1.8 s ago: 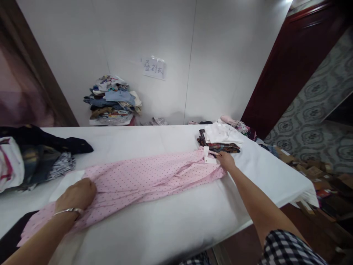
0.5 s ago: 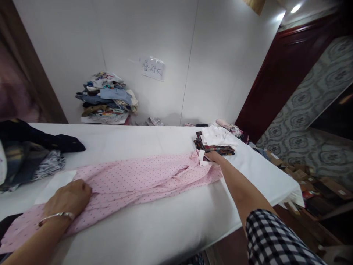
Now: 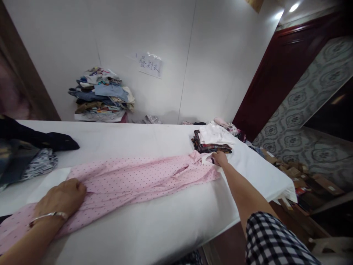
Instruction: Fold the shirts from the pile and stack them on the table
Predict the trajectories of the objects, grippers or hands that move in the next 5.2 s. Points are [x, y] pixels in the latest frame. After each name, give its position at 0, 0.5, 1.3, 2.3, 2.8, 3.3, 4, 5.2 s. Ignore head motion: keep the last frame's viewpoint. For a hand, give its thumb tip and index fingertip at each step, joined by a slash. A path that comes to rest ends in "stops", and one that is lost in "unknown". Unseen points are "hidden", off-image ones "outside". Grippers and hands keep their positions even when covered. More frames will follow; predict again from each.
pink polka-dot shirt: [137, 180] [137, 181] [140, 181] [143, 178] [140, 180] [143, 179] [154, 179] [163, 178]
left hand: [83, 184]/[80, 192] [83, 185]/[80, 191] [123, 162]/[124, 158] [125, 179]/[120, 168] [121, 177]/[119, 170] [121, 176]/[118, 169] [109, 179]/[107, 173] [112, 161]/[101, 159]
right hand: [212, 153]/[212, 156] [215, 161]/[217, 160] [194, 157]/[192, 157] [186, 185]/[186, 173] [185, 153]/[181, 151] [190, 153]/[188, 154] [159, 177]/[159, 168] [159, 177]/[159, 168]

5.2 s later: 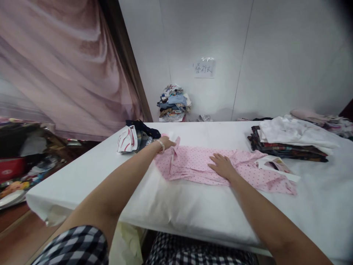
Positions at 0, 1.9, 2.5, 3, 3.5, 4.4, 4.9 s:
pink polka-dot shirt: [212, 166] [226, 167] [226, 168] [227, 168] [229, 171] [228, 168] [228, 168]
left hand: [178, 145]/[172, 142] [208, 162]/[204, 155] [205, 149]/[204, 145] [214, 141]/[212, 144] [225, 147]/[222, 149] [208, 154]/[201, 148] [218, 151]/[213, 142]
right hand: [209, 164]/[209, 158] [225, 153]/[222, 153] [232, 174]/[237, 158] [235, 177]/[233, 162] [234, 174]/[232, 162] [242, 175]/[240, 163] [260, 192]/[261, 191]

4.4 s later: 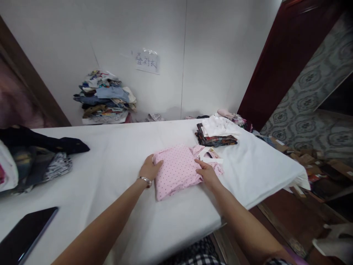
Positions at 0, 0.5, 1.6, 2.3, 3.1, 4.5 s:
pink polka-dot shirt: [183, 169] [183, 169] [177, 145] [162, 191] [159, 193] [163, 188]
left hand: [162, 160]/[153, 155] [172, 154]/[166, 146] [171, 120]/[167, 118] [137, 206]/[133, 195] [153, 188]/[150, 175] [141, 183]/[135, 171]
right hand: [196, 172]/[193, 161] [210, 184]/[210, 182] [195, 149]/[193, 146] [188, 194]/[183, 181] [169, 189]/[168, 168] [177, 172]/[177, 157]

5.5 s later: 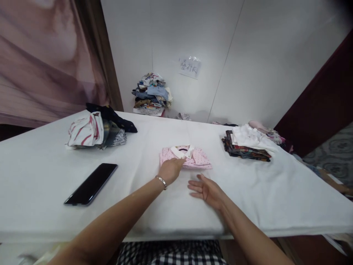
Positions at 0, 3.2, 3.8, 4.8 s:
pink polka-dot shirt: [185, 158] [249, 137] stops
left hand: [181, 166]/[187, 163] [171, 197]/[172, 184] [133, 163]/[131, 156] unknown
right hand: [199, 174]/[195, 176] [213, 157]/[211, 152] [185, 172]/[183, 165] [185, 171]/[184, 165]

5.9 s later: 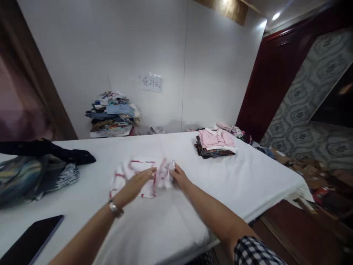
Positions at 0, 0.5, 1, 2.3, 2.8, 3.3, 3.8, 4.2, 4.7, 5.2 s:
white shirt with red stripes: [143, 178] [155, 181] [162, 180] [165, 156] [168, 154] [161, 169] [161, 176] [154, 179] [153, 182] [155, 187]
left hand: [149, 173]/[154, 172] [160, 187]/[162, 183] [144, 186]/[140, 181] [137, 183]/[134, 177] [139, 182]/[141, 185] [92, 166]/[95, 167] [144, 189]/[143, 191] [67, 217]/[65, 217] [134, 198]/[134, 187] [115, 212]/[109, 223]
right hand: [169, 172]/[169, 162] [175, 171]/[174, 164] [175, 173]/[174, 164] [188, 118]/[188, 120] [196, 107]/[197, 108] unknown

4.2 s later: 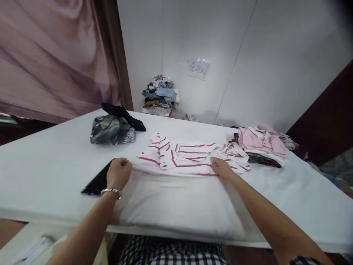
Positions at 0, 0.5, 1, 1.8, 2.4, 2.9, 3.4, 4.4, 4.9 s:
white shirt with red stripes: [189, 158] [189, 160] [192, 165] [190, 167] [192, 162] [194, 162] [192, 166] [187, 176] [187, 155]
left hand: [130, 161]/[129, 161] [169, 167]/[171, 159] [160, 171]/[155, 176] [176, 148]/[176, 141] [173, 157]/[172, 156] [157, 162]/[160, 162] [152, 173]/[157, 171] [138, 212]/[145, 215] [155, 152]/[153, 155]
right hand: [212, 165]/[209, 158] [217, 170]/[213, 169] [221, 190]/[218, 193] [204, 132]/[202, 131] [198, 166]/[195, 162] [212, 195]/[205, 195] [193, 219]/[183, 209] [296, 215]/[291, 208] unknown

